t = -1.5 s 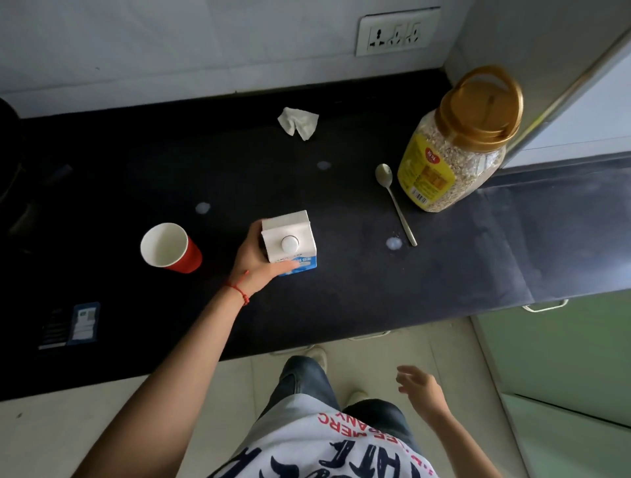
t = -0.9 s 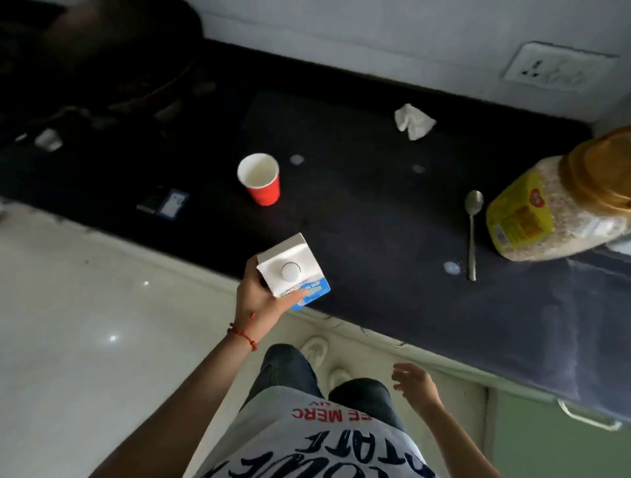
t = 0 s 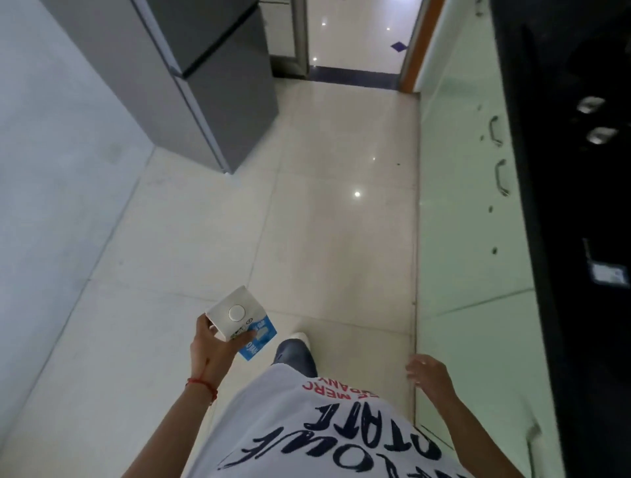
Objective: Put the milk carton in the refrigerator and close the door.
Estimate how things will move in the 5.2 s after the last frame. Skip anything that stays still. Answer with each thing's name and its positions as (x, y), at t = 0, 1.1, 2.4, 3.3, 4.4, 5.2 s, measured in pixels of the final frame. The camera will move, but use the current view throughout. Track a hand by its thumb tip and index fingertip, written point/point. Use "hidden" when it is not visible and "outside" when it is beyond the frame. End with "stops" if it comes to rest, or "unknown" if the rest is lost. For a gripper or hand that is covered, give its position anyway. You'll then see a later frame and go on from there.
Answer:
white and blue milk carton: (242, 321) (164, 130) outside outside outside outside
gray upper refrigerator door: (197, 28) (197, 28) outside outside outside outside
left hand: (256, 331)/(224, 311) (176, 135)/(147, 137) (94, 3)/outside outside outside outside
right hand: (412, 366)/(407, 362) (286, 117)/(284, 120) outside outside outside outside

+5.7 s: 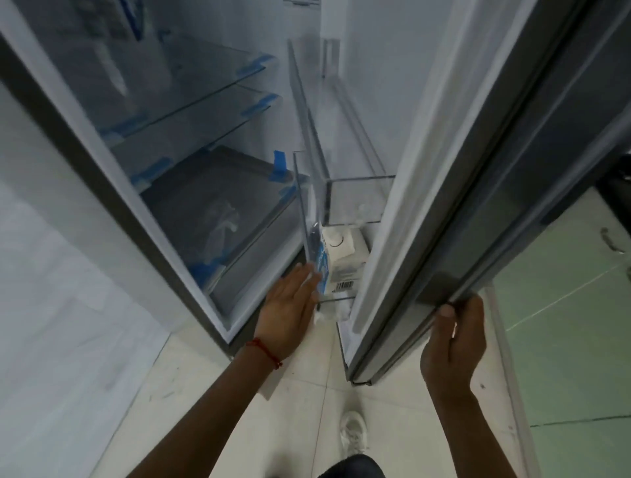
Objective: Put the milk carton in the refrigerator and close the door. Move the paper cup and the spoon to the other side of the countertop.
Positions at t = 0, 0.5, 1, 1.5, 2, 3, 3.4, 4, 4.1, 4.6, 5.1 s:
gray upper refrigerator door: (444, 168) (323, 129) (270, 102) (266, 227) stops
left hand: (316, 289)/(320, 275) (116, 262)/(88, 235) (121, 262)/(106, 234) (168, 321)/(167, 306) (231, 427)/(228, 440) outside outside unknown
right hand: (450, 300)/(436, 296) (268, 291)/(301, 246) (168, 273)/(197, 226) (254, 313)/(274, 279) outside outside unknown

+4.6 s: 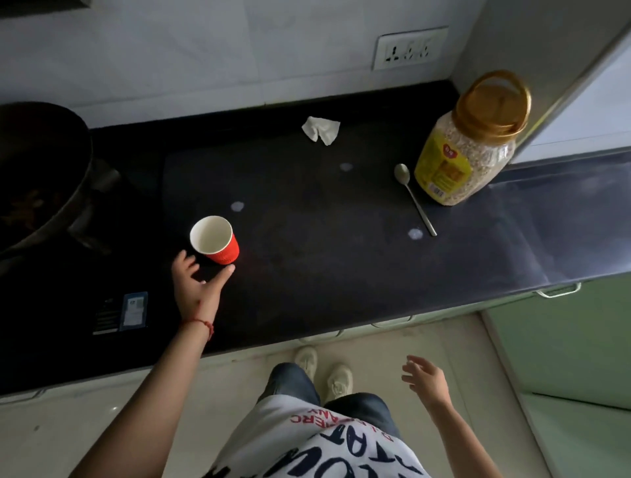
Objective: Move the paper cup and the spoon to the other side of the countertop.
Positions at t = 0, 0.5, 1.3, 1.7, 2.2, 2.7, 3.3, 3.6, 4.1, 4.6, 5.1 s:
red paper cup: (215, 240) (220, 238) (285, 242) (273, 245) (195, 377) outside outside outside outside outside outside
metal spoon: (414, 198) (414, 198) (413, 193) (413, 190) (320, 296) (185, 469) outside outside outside outside outside
left hand: (232, 269)/(192, 252) (246, 243)/(208, 232) (305, 254)/(282, 232) (295, 259)/(266, 232) (232, 367)/(180, 367) outside outside outside outside outside outside
right hand: (408, 366)/(404, 362) (424, 262)/(420, 265) (397, 176)/(401, 166) (397, 147)/(396, 147) (295, 257)/(287, 263) (140, 464)/outside outside outside outside outside outside

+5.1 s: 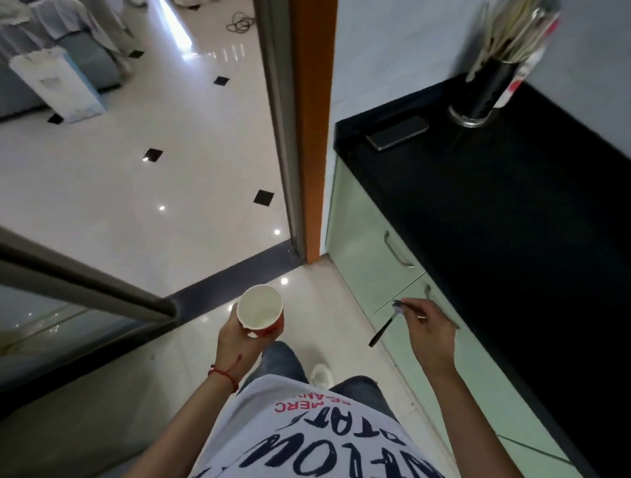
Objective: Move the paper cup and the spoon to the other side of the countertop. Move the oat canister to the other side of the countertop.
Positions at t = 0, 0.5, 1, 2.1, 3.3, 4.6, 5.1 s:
red paper cup: (260, 310) (380, 131) (435, 68) (456, 73) (574, 77) (569, 87) hidden
metal spoon: (386, 324) (423, 269) (483, 147) (500, 77) (483, 80) hidden hidden
left hand: (282, 325)/(255, 296) (376, 194)/(361, 178) (418, 149)/(410, 127) (421, 156)/(424, 125) (546, 128)/(534, 108) (460, 280)/(461, 279) (402, 427)/(396, 416)
right hand: (403, 308)/(399, 303) (459, 230)/(456, 225) (531, 93)/(535, 89) (514, 46)/(520, 41) (504, 177)/(514, 185) (428, 365)/(442, 370) outside

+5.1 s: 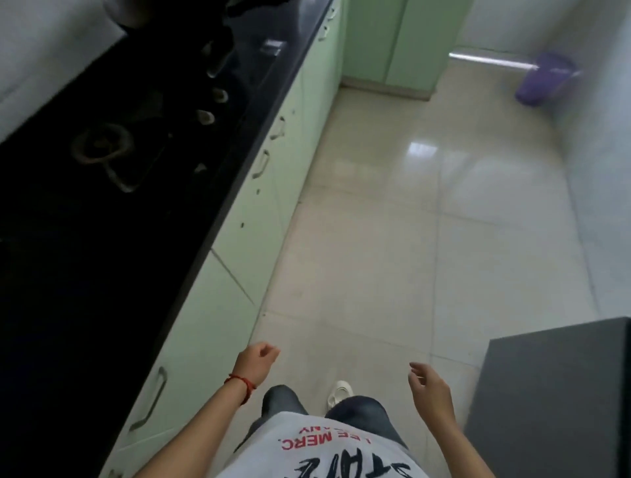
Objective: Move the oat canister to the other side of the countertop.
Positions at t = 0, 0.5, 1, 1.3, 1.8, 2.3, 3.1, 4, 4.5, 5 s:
left hand: (278, 349)/(275, 361) (310, 280)/(313, 286) (374, 172)/(376, 171) (391, 129)/(392, 129) (381, 95)/(384, 92) (382, 29)/(385, 25) (374, 23)/(376, 23) outside outside outside
right hand: (413, 374)/(409, 365) (452, 286)/(448, 284) (480, 215)/(476, 216) (484, 172)/(479, 174) (473, 81)/(468, 81) (462, 43)/(458, 44) outside outside outside outside

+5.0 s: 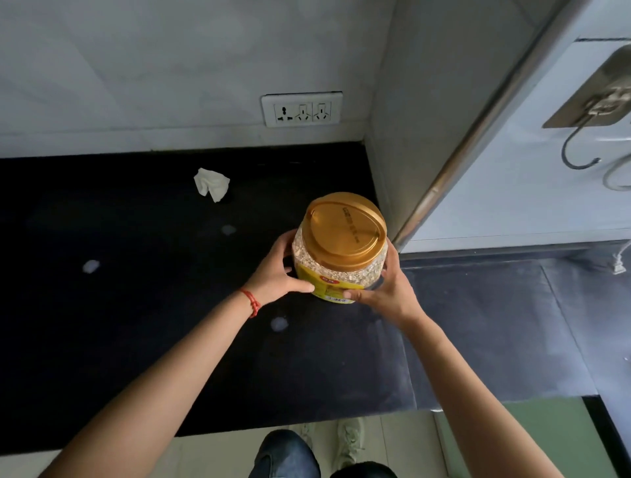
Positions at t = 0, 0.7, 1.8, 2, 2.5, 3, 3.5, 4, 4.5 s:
oat canister with gold lid and yellow label: (340, 251) (350, 293) outside outside outside outside outside outside outside
left hand: (313, 286)/(301, 230) (343, 318)/(330, 271) outside outside outside unknown
right hand: (340, 293)/(373, 233) (367, 310)/(373, 265) outside outside outside unknown

